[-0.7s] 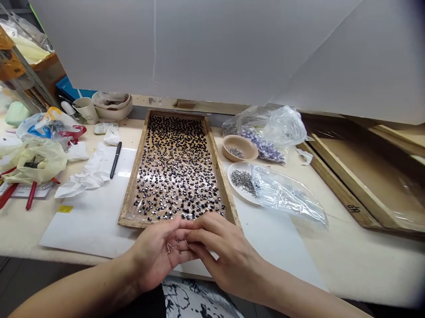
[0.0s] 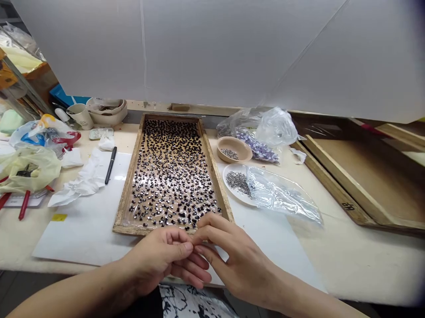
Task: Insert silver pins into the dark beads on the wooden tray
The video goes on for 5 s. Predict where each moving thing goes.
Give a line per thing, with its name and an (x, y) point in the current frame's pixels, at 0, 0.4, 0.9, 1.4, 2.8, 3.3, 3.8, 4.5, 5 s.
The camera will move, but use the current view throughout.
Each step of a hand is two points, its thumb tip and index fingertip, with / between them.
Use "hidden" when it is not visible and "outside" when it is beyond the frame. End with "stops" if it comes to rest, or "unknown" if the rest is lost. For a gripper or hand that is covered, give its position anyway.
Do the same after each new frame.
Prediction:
handful of silver pins: (174, 256) (179, 259) hidden hidden hidden (149, 265) hidden hidden hidden
left hand: (199, 244)/(193, 249) (199, 270)/(194, 245) (191, 262)/(192, 247) (192, 250)/(193, 246) (172, 224)/(184, 226) (165, 258)/(172, 238) (153, 245)/(164, 234) (72, 165)/(80, 152) (54, 151)/(50, 142)
right hand: (203, 243)/(194, 251) (198, 207)/(195, 211) (186, 199)/(186, 204) (185, 198)/(185, 204) (185, 221)/(180, 224) (180, 200)/(178, 205) (173, 199)/(173, 205) (170, 183)/(165, 187) (104, 155)/(106, 155)

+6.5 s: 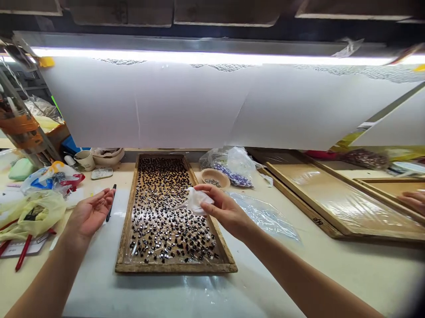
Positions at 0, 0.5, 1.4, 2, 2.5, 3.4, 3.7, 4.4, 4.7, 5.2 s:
small crumpled white tissue: (198, 201) (168, 191) (160, 199) (156, 194) (149, 194) (144, 196) (147, 194) (150, 195) (152, 194) (152, 200)
left hand: (104, 195)/(107, 187) (164, 200)/(159, 199) (158, 199)/(162, 194) (158, 195)/(157, 193) (152, 193)/(151, 197) (151, 197)/(145, 200) (150, 190)/(146, 198) (150, 195)/(149, 200) (137, 186)/(139, 197) (151, 203)/(148, 203)
right hand: (200, 202)/(194, 191) (170, 193)/(171, 189) (162, 198)/(159, 191) (152, 190)/(160, 192) (161, 183)/(158, 181) (154, 202)/(145, 199) (156, 202)/(147, 201) (156, 195)/(158, 195) (158, 195)/(163, 195) (157, 200)/(160, 199)

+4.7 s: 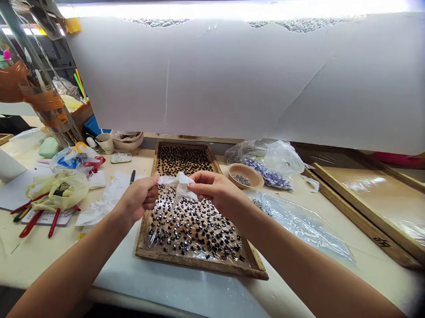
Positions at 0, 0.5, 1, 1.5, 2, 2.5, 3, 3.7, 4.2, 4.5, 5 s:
small crumpled white tissue: (181, 185) (180, 191) (175, 192) (172, 195) (173, 196) (178, 200) (199, 205) (221, 220) (220, 223) stops
left hand: (162, 173)/(163, 186) (176, 194)/(172, 193) (174, 197)/(168, 201) (179, 192)/(167, 203) (175, 193)/(163, 203) (176, 204)/(175, 208) (202, 212)/(194, 213) (140, 190)/(143, 184) stops
right hand: (188, 186)/(191, 187) (184, 191)/(187, 190) (179, 193)/(180, 192) (180, 194)/(178, 196) (182, 202)/(170, 203) (179, 211)/(178, 198) (197, 213)/(196, 202) (220, 225)/(222, 218) (220, 228)/(219, 219) stops

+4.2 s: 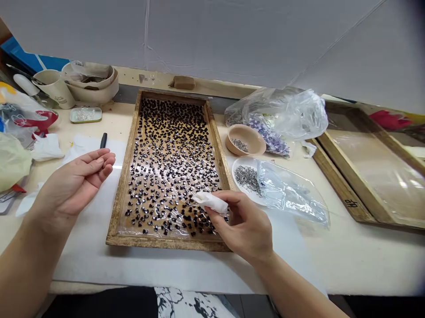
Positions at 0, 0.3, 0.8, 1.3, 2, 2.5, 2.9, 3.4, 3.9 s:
small crumpled white tissue: (211, 202) (210, 203) (209, 203) (210, 203) (213, 203) (229, 206) (182, 199) (83, 120) (66, 124)
left hand: (102, 164)/(106, 152) (104, 164)/(108, 151) (105, 163)/(108, 152) (104, 165)/(108, 152) (100, 163)/(105, 151) (80, 158)/(76, 147) (58, 152)/(44, 147) (5, 133)/(27, 131) (1, 136)/(23, 133)
right hand: (209, 207)/(210, 198) (210, 208)/(211, 199) (211, 208)/(211, 201) (212, 207)/(212, 202) (212, 208)/(213, 201) (226, 213)/(232, 203) (186, 208)/(177, 210) (85, 131)/(87, 136) (76, 134)/(71, 133)

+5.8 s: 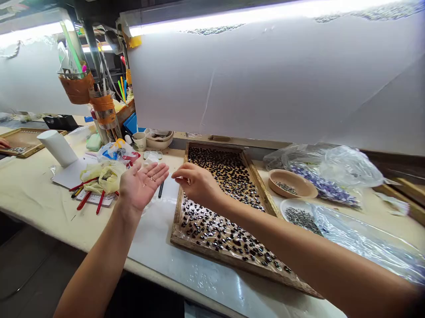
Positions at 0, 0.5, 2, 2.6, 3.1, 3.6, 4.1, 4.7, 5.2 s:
handful of silver pins: (150, 178) (221, 245) hidden hidden (244, 281) (246, 266) (248, 270) hidden hidden
left hand: (143, 163)/(155, 160) (214, 216)/(233, 220) (275, 288)/(270, 282) (274, 297)/(272, 284) (259, 264)/(268, 269) (236, 229)/(272, 247) (243, 234)/(270, 253) (278, 271)/(268, 272) (271, 263)/(263, 263)
right hand: (175, 180)/(169, 179) (233, 237)/(222, 237) (270, 242)/(265, 244) (243, 226)/(242, 233) (248, 228)/(242, 230) (256, 261)/(243, 264) (263, 263)/(255, 268) (277, 268)/(270, 270) (275, 263)/(272, 267)

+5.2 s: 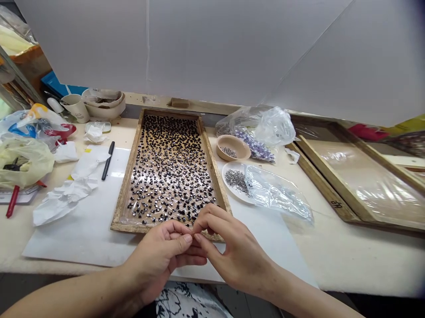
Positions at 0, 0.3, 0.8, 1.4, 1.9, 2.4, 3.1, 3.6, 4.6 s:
handful of silver pins: hidden hidden hidden hidden hidden hidden hidden (180, 267) (178, 256)
left hand: (197, 236)/(191, 236) (195, 234)/(190, 234) (196, 234)/(190, 234) (193, 230)/(188, 232) (193, 233)/(188, 237) (194, 232)/(189, 236) (204, 241)/(198, 243) (202, 252)/(206, 255) (184, 226)/(203, 239)
right hand: (201, 233)/(198, 238) (199, 233)/(195, 235) (198, 234)/(195, 236) (198, 232)/(196, 236) (194, 193)/(194, 199) (189, 193)/(190, 200) (204, 240)/(198, 245) (200, 198)/(197, 202) (203, 205)/(194, 204)

